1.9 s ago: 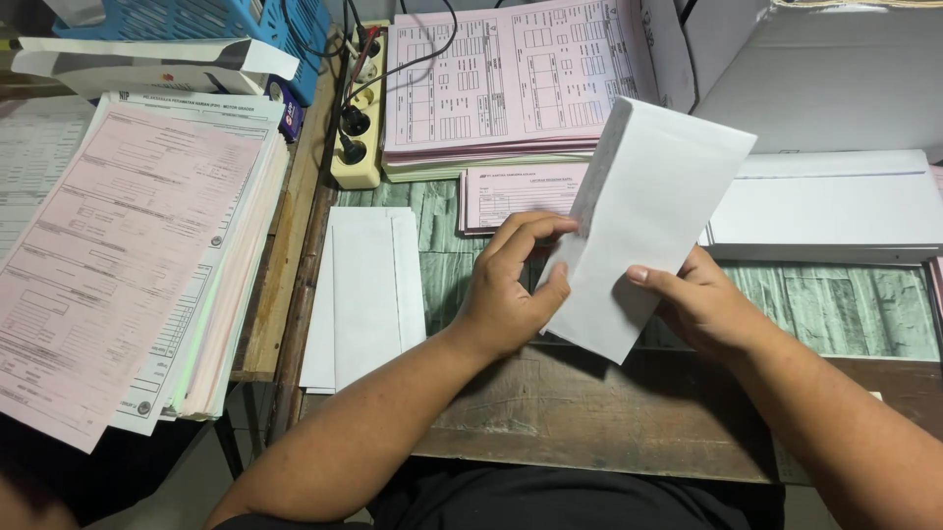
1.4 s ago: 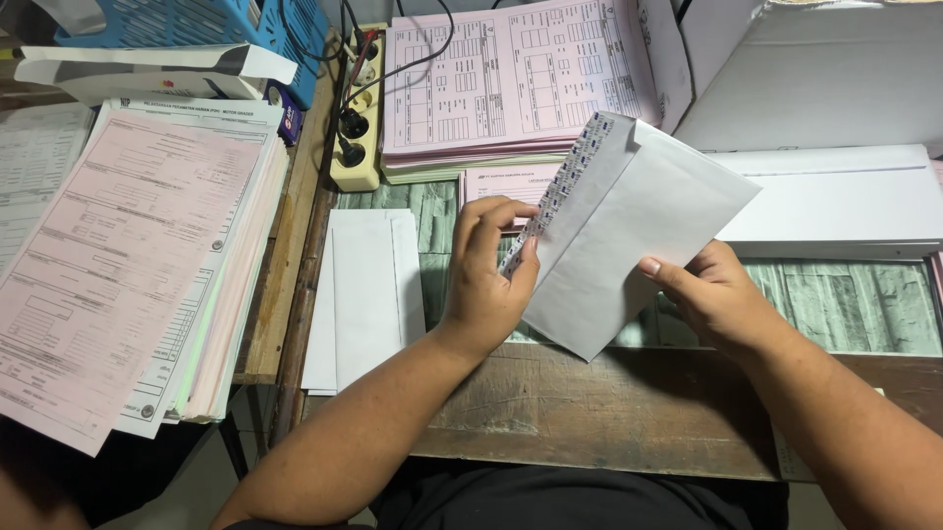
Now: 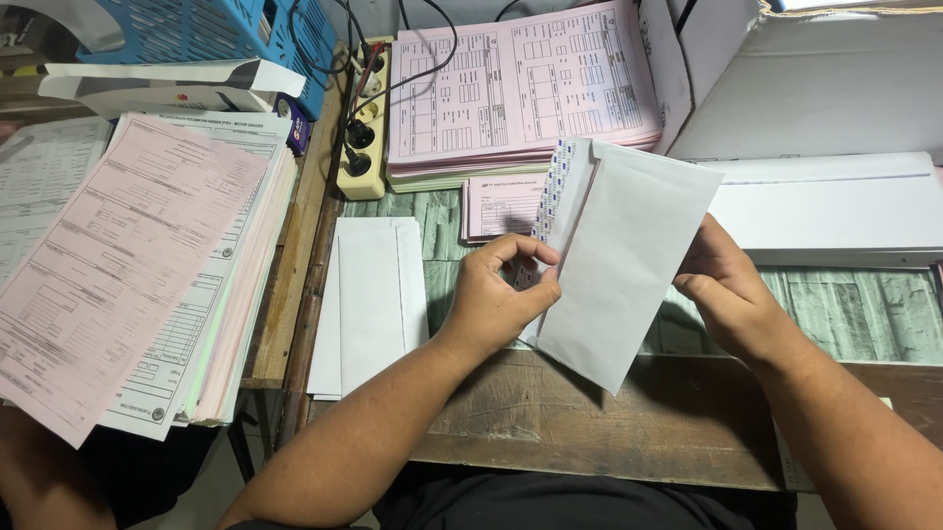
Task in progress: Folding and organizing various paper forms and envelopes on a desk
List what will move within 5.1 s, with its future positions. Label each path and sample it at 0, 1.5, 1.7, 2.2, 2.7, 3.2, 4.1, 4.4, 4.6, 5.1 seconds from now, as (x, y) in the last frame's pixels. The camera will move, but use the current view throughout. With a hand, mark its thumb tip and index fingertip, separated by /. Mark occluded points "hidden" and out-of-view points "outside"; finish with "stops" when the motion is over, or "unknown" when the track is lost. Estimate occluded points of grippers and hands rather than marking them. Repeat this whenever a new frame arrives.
white envelope: (619, 262) (609, 264) (608, 265) (609, 273) (609, 275) (608, 280) (765, 234) (841, 166) (819, 200) (809, 202)
folded pink form: hidden hidden hidden hidden hidden (547, 280) (502, 242) (523, 255) (525, 259) (537, 271)
left hand: (553, 275)/(554, 264) (563, 269)/(559, 253) (560, 265)/(562, 259) (561, 271)/(569, 272) (560, 278)/(571, 271) (566, 277)/(554, 258) (468, 228)/(451, 210) (492, 233)/(476, 212) (498, 235)/(483, 211) (519, 247)/(504, 215)
right hand: (683, 284)/(650, 213) (645, 267)/(635, 209) (645, 266)/(635, 209) (645, 273)/(636, 214) (647, 265)/(636, 214) (663, 266)/(643, 211) (862, 213)/(836, 249) (913, 232)/(906, 197) (900, 241)/(856, 213) (889, 257)/(814, 205)

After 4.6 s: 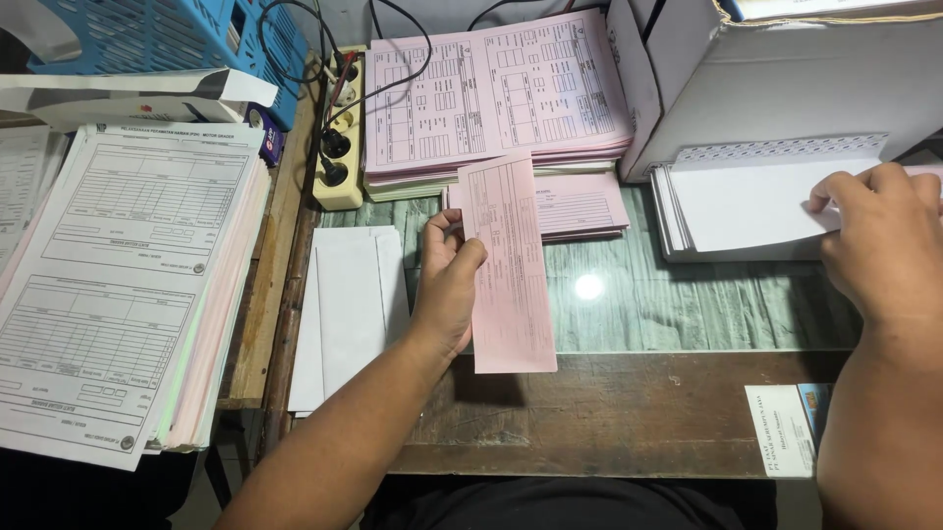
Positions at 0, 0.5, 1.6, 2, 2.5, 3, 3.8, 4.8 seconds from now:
white envelope: (781, 199) (772, 201) (759, 201) stops
folded pink form: (507, 265) (513, 276) (532, 282) (505, 312) (484, 206) (495, 205) (495, 197) (495, 197)
white envelope: (361, 309) (361, 309) (361, 309) (361, 309) (361, 309) (361, 309) (366, 322) (538, 193)
left hand: (479, 242)/(464, 218) (501, 252)/(485, 222) (527, 261)/(510, 220) (535, 266)/(531, 236) (548, 340)/(571, 336) (492, 336)/(483, 336) (391, 272)/(364, 239) (436, 204)/(441, 198)
right hand: (855, 235)/(815, 210) (847, 251)/(777, 203) (681, 231)/(687, 184) (586, 272)/(586, 262) (566, 218)/(558, 216) (551, 239)/(544, 220) (556, 249)/(540, 226) (712, 162)/(576, 145)

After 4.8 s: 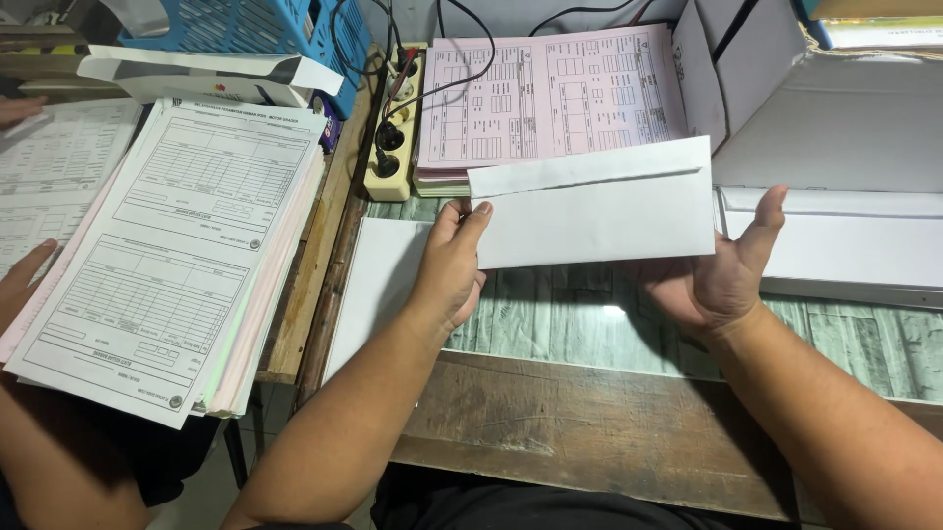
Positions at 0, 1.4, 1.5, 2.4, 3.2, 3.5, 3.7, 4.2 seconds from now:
white envelope: (592, 206) (584, 252) (587, 255) (596, 238) (583, 237) (622, 234) (706, 220) (900, 164)
folded pink form: hidden hidden hidden hidden (506, 234) (510, 217) (495, 218) (548, 226)
left hand: (485, 206)/(489, 200) (517, 237)/(523, 229) (522, 241)/(539, 229) (524, 255)/(538, 252) (519, 226)/(495, 219) (489, 215)/(479, 188) (486, 215)/(494, 194) (513, 225)/(509, 209)
right hand: (784, 192)/(636, 161) (687, 191)/(615, 202) (685, 188)/(612, 206) (615, 257)/(593, 235) (621, 245)/(607, 229) (650, 233)/(663, 226) (767, 211)/(757, 217) (935, 252)/outside

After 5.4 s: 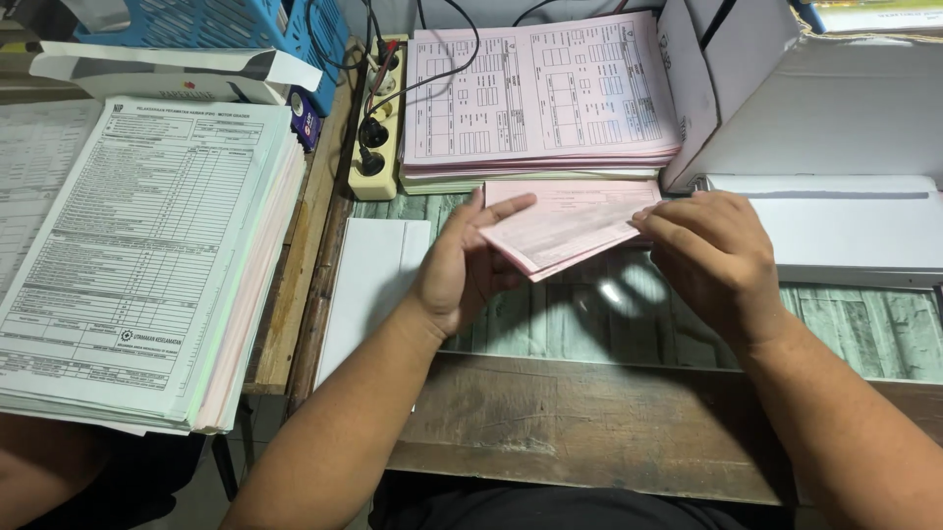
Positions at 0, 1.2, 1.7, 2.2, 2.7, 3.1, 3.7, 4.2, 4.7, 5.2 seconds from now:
folded pink form: (567, 236) (570, 220) (620, 215) stops
white envelope: (374, 297) (395, 320) (468, 292) (546, 295) (544, 301) (559, 287) (556, 277) (577, 283) (515, 265) (582, 355)
folded pink form: hidden hidden hidden hidden hidden hidden (566, 290) (579, 311) (622, 270) (784, 129)
left hand: (476, 187)/(535, 198) (436, 264)/(415, 240) (495, 224)/(490, 199) (589, 292)/(595, 258) (593, 312)/(565, 232) (596, 308)/(512, 186) (566, 295)/(490, 176) (587, 312)/(542, 194) (545, 266)/(484, 181) (587, 383)/(603, 285)
right hand: (645, 236)/(640, 227) (615, 259)/(593, 229) (598, 288)/(590, 270) (599, 298)/(586, 237) (590, 280)/(583, 261) (603, 282)/(607, 264) (605, 272)/(603, 258) (587, 281)/(596, 274) (668, 262)/(665, 246) (841, 131)/(848, 100)

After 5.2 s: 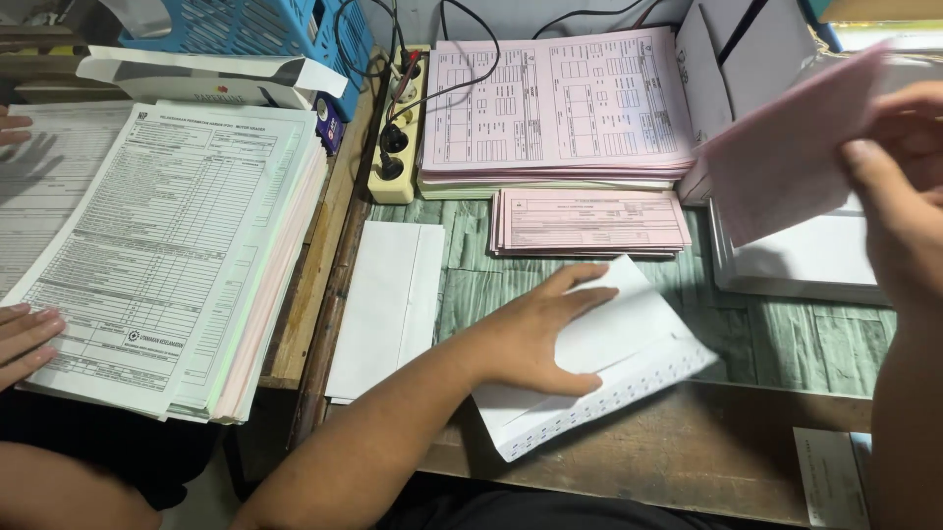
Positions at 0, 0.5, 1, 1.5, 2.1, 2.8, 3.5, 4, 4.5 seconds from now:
white envelope: (589, 358) (586, 367) (591, 359) (600, 361) (648, 331) (644, 295) (692, 265) (864, 237) (834, 233)
folded pink form: (796, 144) (585, 227) (595, 209) stops
white envelope: (387, 306) (387, 306) (387, 306) (387, 306) (387, 306) (387, 306) (387, 306) (387, 306) (403, 322)
left hand: (594, 386)/(613, 292) (585, 408)/(602, 338) (586, 394)/(597, 336) (584, 381)/(606, 321) (600, 317)/(595, 267) (567, 264)/(548, 209) (566, 259)/(569, 253) (606, 317)/(617, 302) (455, 263)/(420, 218)
right hand: (853, 148)/(860, 117) (588, 255)/(566, 204) (594, 291)/(589, 240) (695, 413)/(643, 352) (737, 301)/(731, 301) (730, 273)/(662, 243) (737, 309)/(730, 272) (935, 221)/outside (795, 234)/(798, 206)

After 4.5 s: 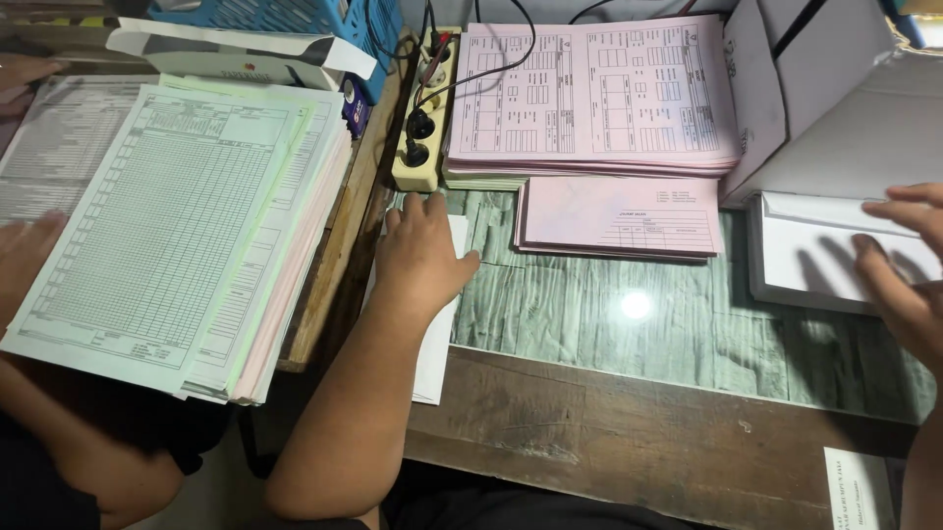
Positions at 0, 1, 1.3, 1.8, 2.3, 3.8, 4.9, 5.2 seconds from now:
white envelope: (423, 312) (441, 317) (634, 295) (709, 248) (664, 328) (644, 301) (862, 262) (909, 254)
folded pink form: hidden hidden hidden hidden hidden (585, 316) (586, 242) (587, 250)
left hand: (479, 254)/(445, 207) (472, 231)/(496, 212) (525, 210)/(516, 170) (568, 258)/(562, 228) (617, 320)/(629, 263) (604, 301)/(605, 297) (552, 244)/(529, 219) (552, 247)/(542, 224)
right hand: (846, 246)/(852, 216) (703, 330)/(686, 301) (782, 323)/(646, 291) (756, 277)/(747, 282) (695, 315)/(689, 269) (724, 279)/(730, 255) unknown

